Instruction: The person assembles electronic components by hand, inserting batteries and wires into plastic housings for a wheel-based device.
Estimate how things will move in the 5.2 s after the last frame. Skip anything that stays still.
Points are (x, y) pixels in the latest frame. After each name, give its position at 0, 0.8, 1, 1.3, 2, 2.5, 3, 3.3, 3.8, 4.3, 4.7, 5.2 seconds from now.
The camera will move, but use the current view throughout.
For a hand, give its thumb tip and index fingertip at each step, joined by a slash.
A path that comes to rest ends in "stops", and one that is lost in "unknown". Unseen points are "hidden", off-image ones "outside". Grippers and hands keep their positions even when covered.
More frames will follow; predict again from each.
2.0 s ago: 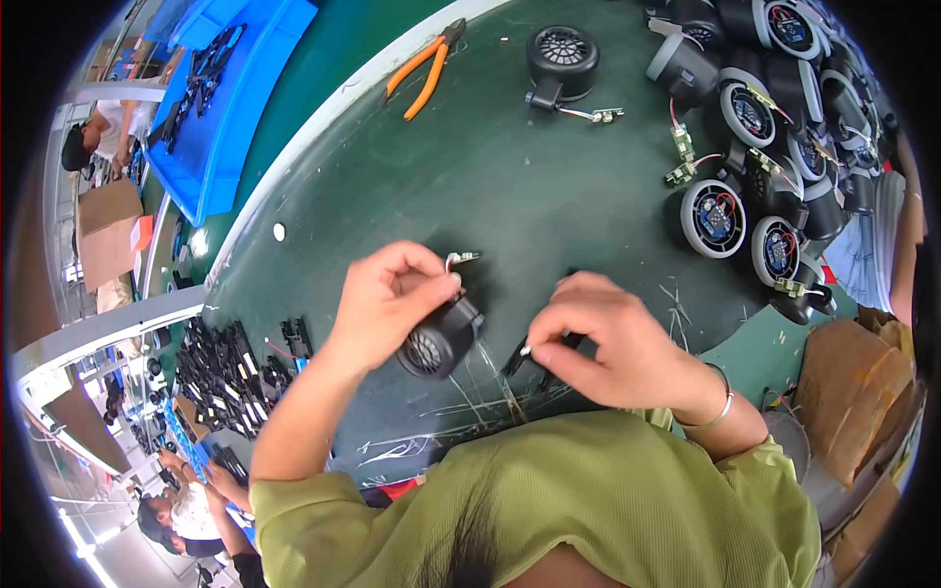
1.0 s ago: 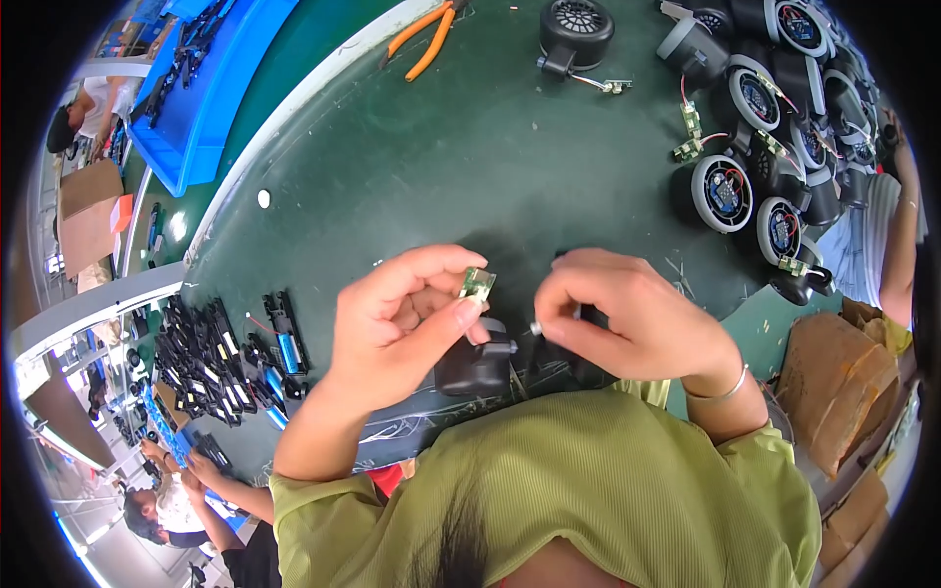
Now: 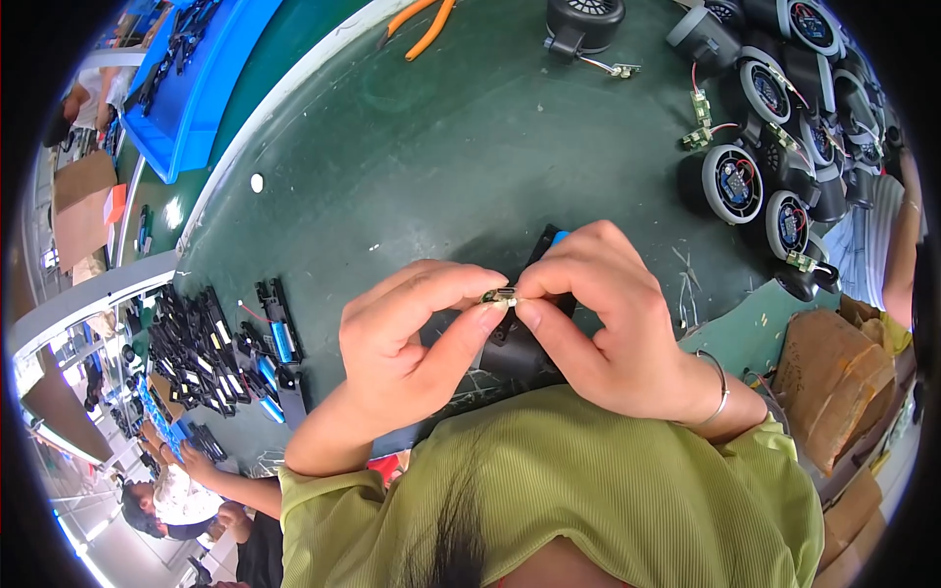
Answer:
black fan head with grey rim: (510, 350) (507, 360) (500, 366) (500, 353) (443, 292) (385, 329) (347, 353) (369, 346) (427, 340) (449, 197) (501, 189) (488, 188)
black housing with blue battery: (551, 265) (554, 281) (555, 279) (568, 277) (551, 242) (497, 249) (313, 194) (461, 294) (505, 311) (531, 321) (528, 411) (529, 361)
left hand: (494, 307)/(494, 275) (506, 321)/(514, 288) (508, 328)/(517, 299) (514, 350)/(509, 282) (484, 326)/(452, 257) (425, 361)/(372, 260) (246, 303)/(356, 276) (430, 408)/(360, 288) (455, 393)/(397, 317) (517, 337)/(505, 285) (527, 476)/(535, 367) (519, 359)/(546, 377)
right hand: (532, 308)/(531, 305) (542, 315)/(543, 308) (546, 317)/(546, 312) (574, 314)/(576, 309) (570, 269)/(564, 265) (552, 272)/(549, 258) (528, 285)/(523, 269) (449, 339)/(440, 253) (455, 400)/(382, 256) (459, 258)/(477, 106) (615, 116)/(444, 154) (477, 228)/(466, 138)

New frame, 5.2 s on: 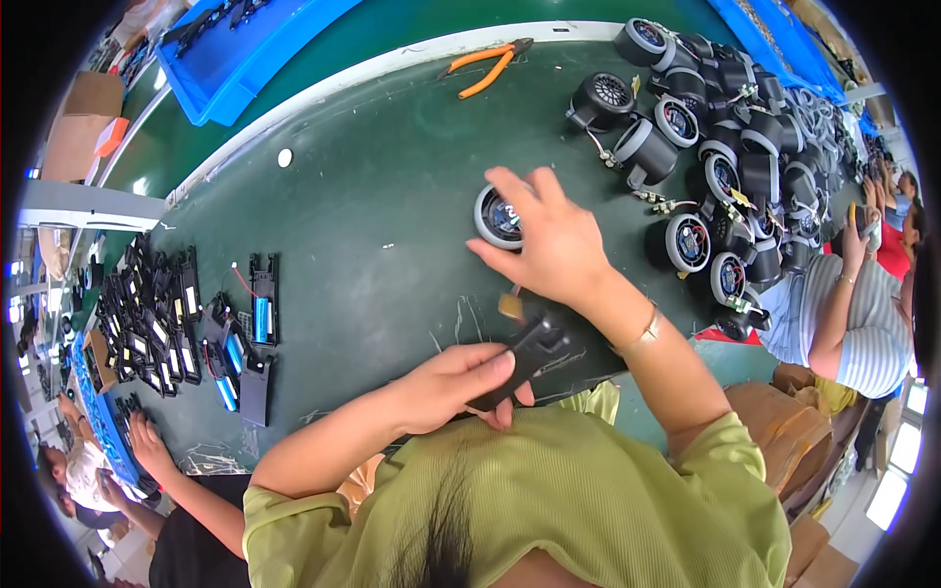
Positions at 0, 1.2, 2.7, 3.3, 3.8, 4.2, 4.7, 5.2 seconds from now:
black fan head with grey rim: (507, 216) (391, 259) hidden (147, 180) (147, 180) (147, 180) (147, 180) hidden
black housing with blue battery: (518, 363) (450, 420) hidden (167, 185) (167, 185) (167, 185) (167, 185) hidden
black fan head with grey rim: (603, 101) (603, 101) (603, 101) (597, 100) (520, 128) (470, 165) (486, 205) (484, 220)
black housing with blue battery: (263, 300) (263, 300) (271, 275) (504, 318) (507, 321) (510, 315) (534, 286) (533, 260)
left hand: (511, 359)/(526, 383) (382, 384)/(483, 327) (202, 133)/(199, 122) (582, 135)/(578, 73) (503, 160)/(492, 113) (454, 253)/(470, 225) (478, 264)/(492, 243) (501, 282)/(502, 274)
right hand: (490, 246)/(506, 172) (358, 335)/(353, 202) (296, 285)/(294, 279) (525, 309)/(520, 308) (538, 308)/(527, 303) (557, 310)/(554, 271) (541, 283)/(530, 270) (515, 293)/(526, 282)

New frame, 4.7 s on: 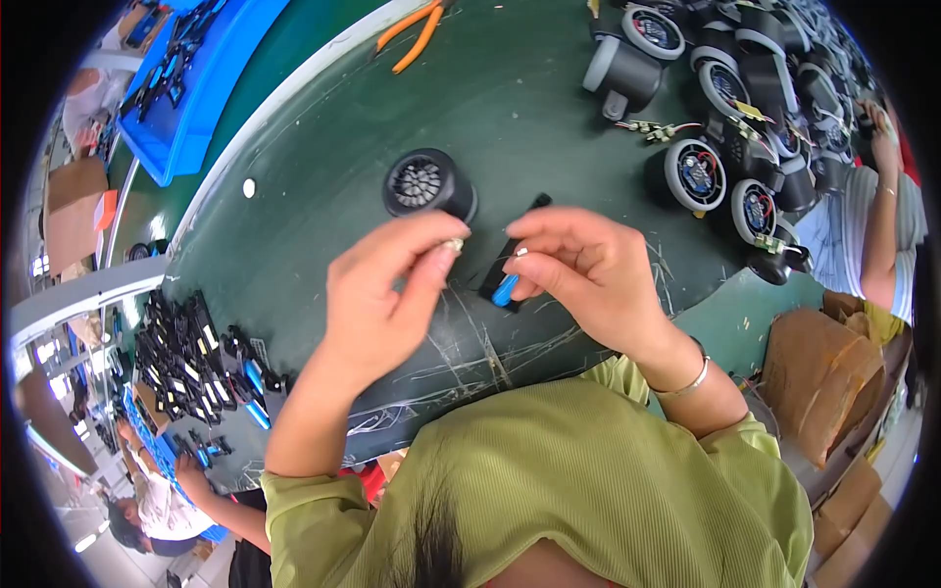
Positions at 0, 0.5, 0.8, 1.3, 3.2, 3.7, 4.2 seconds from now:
black fan head with grey rim: (426, 187) (437, 197) (441, 193) (442, 201) (448, 212) (449, 219) (440, 237)
black housing with blue battery: (515, 262) (509, 227) (510, 229) (512, 245) (522, 239) (526, 274) (536, 266)
left hand: (444, 251)/(452, 224) (477, 263)/(476, 255) (476, 261)/(474, 253) (469, 270)/(470, 255) (480, 288)/(487, 263) (479, 297)/(495, 270) (499, 321)/(515, 292)
right hand: (521, 257)/(508, 243) (495, 273)/(503, 260) (490, 278)/(500, 255) (497, 277)/(495, 270) (517, 287)/(512, 281) (514, 302)/(508, 289) (537, 313)/(529, 306)

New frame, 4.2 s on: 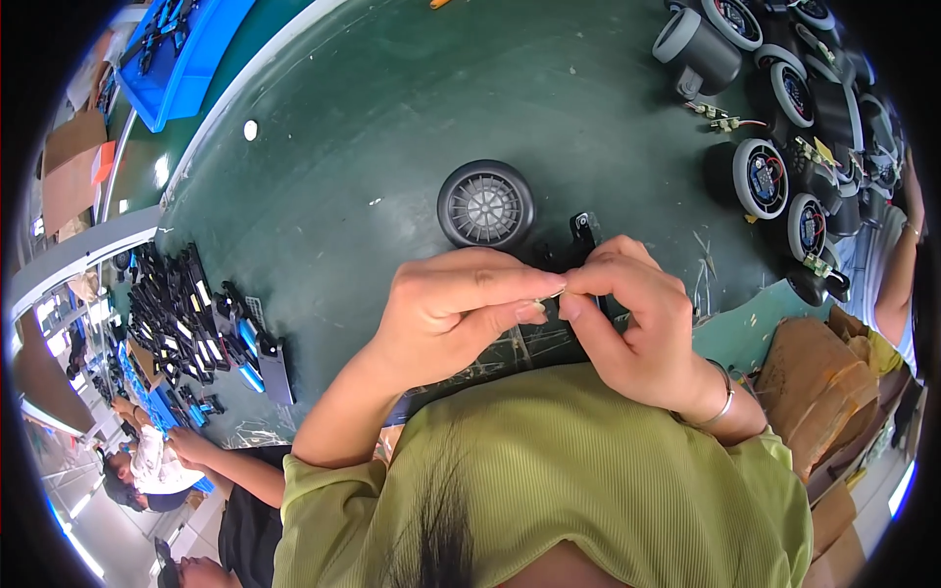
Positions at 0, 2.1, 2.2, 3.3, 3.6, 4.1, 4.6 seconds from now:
black fan head with grey rim: (485, 206) (121, 200) (119, 193) stops
black housing with blue battery: (588, 250) (204, 182) (196, 173) (138, 186) stops
black housing with blue battery: hidden hidden hidden hidden (347, 267) (405, 256) (559, 264)
black housing with blue battery: hidden (244, 396) (244, 396) (267, 368) (232, 232) (256, 187) (256, 187)
black housing with blue battery: hidden (217, 359) (217, 359) (242, 338) (267, 238) (290, 207) (290, 207)
left hand: (532, 304)/(558, 275) (170, 175)/(144, 177) (155, 163)/(137, 175) (316, 344)/(239, 316) (377, 281)/(294, 242) (384, 310)/(378, 266) (536, 317)/(542, 252)
right hand: (574, 298)/(568, 290) (377, 291)/(350, 270) (385, 295)/(359, 274) outside outside (521, 287)/(504, 260) (580, 275)/(582, 258)

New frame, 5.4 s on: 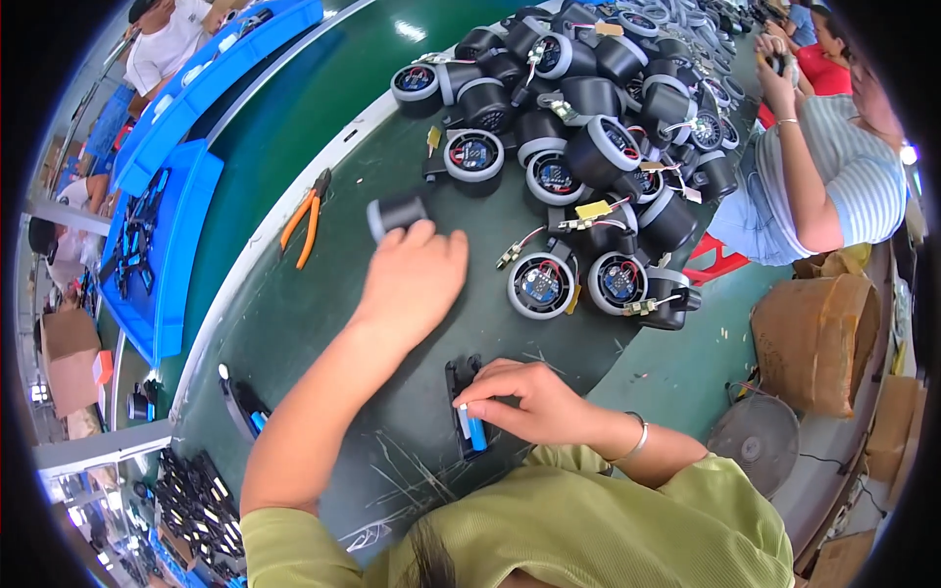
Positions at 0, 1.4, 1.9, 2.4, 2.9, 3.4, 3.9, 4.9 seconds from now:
black fan head with grey rim: (398, 219) (348, 375) (352, 380) (345, 367) (371, 386) (298, 425) (120, 376) (133, 380)
black housing with blue battery: (468, 407) (419, 368) (432, 397) (434, 400) (443, 404) (364, 433) (148, 375) (150, 397)
black housing with blue battery: (235, 407) (235, 407) (235, 407) (235, 407) (235, 407) (235, 407) (250, 404) (374, 414)
left hand: (443, 275)/(450, 249) (394, 400)/(389, 379) (401, 410)/(404, 392) (406, 409)/(409, 393) (412, 424)/(362, 368) (338, 435)/(263, 400) (112, 371)/(113, 383) (410, 457)/(371, 383)
right hand: (471, 411)/(461, 405) (419, 393)/(414, 389) (426, 412)/(416, 401) (434, 401)/(429, 394) (454, 397)/(442, 389) (401, 410)/(386, 400) (236, 388)/(241, 342) (365, 437)/(352, 421)

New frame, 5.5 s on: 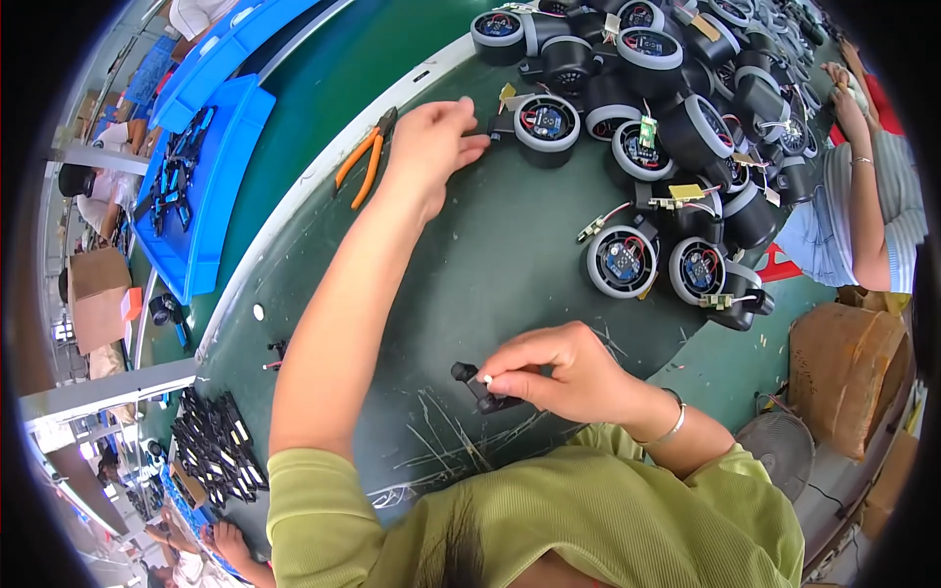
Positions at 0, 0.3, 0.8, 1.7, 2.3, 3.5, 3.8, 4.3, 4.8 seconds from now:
black housing with blue battery: (493, 387) (496, 379) (510, 357) (465, 384) (472, 399) (500, 408) (505, 398) (484, 441) (275, 466)
black fan head with grey rim: (545, 128) (546, 131) (449, 304) (410, 358) (411, 364) (432, 378) (439, 375) (373, 473) (207, 425)
black fan head with grey rim: (566, 63) (566, 63) (434, 199) (419, 216) stops
left hand: (473, 103)/(468, 108) (503, 76)/(510, 92) (403, 267)/(403, 246) (410, 391)/(400, 365) (418, 406)/(408, 378) (456, 431)/(454, 415) (444, 412)/(429, 368) (408, 479)/(347, 447) (249, 454)/(173, 408)
right hand: (494, 384)/(483, 376) (494, 373)/(481, 366) (510, 357)/(514, 355) (441, 371)/(439, 371) (445, 387)/(443, 384) (479, 416)/(473, 417) (492, 423)/(489, 420) (495, 493)/(478, 488) (274, 442)/(269, 440)

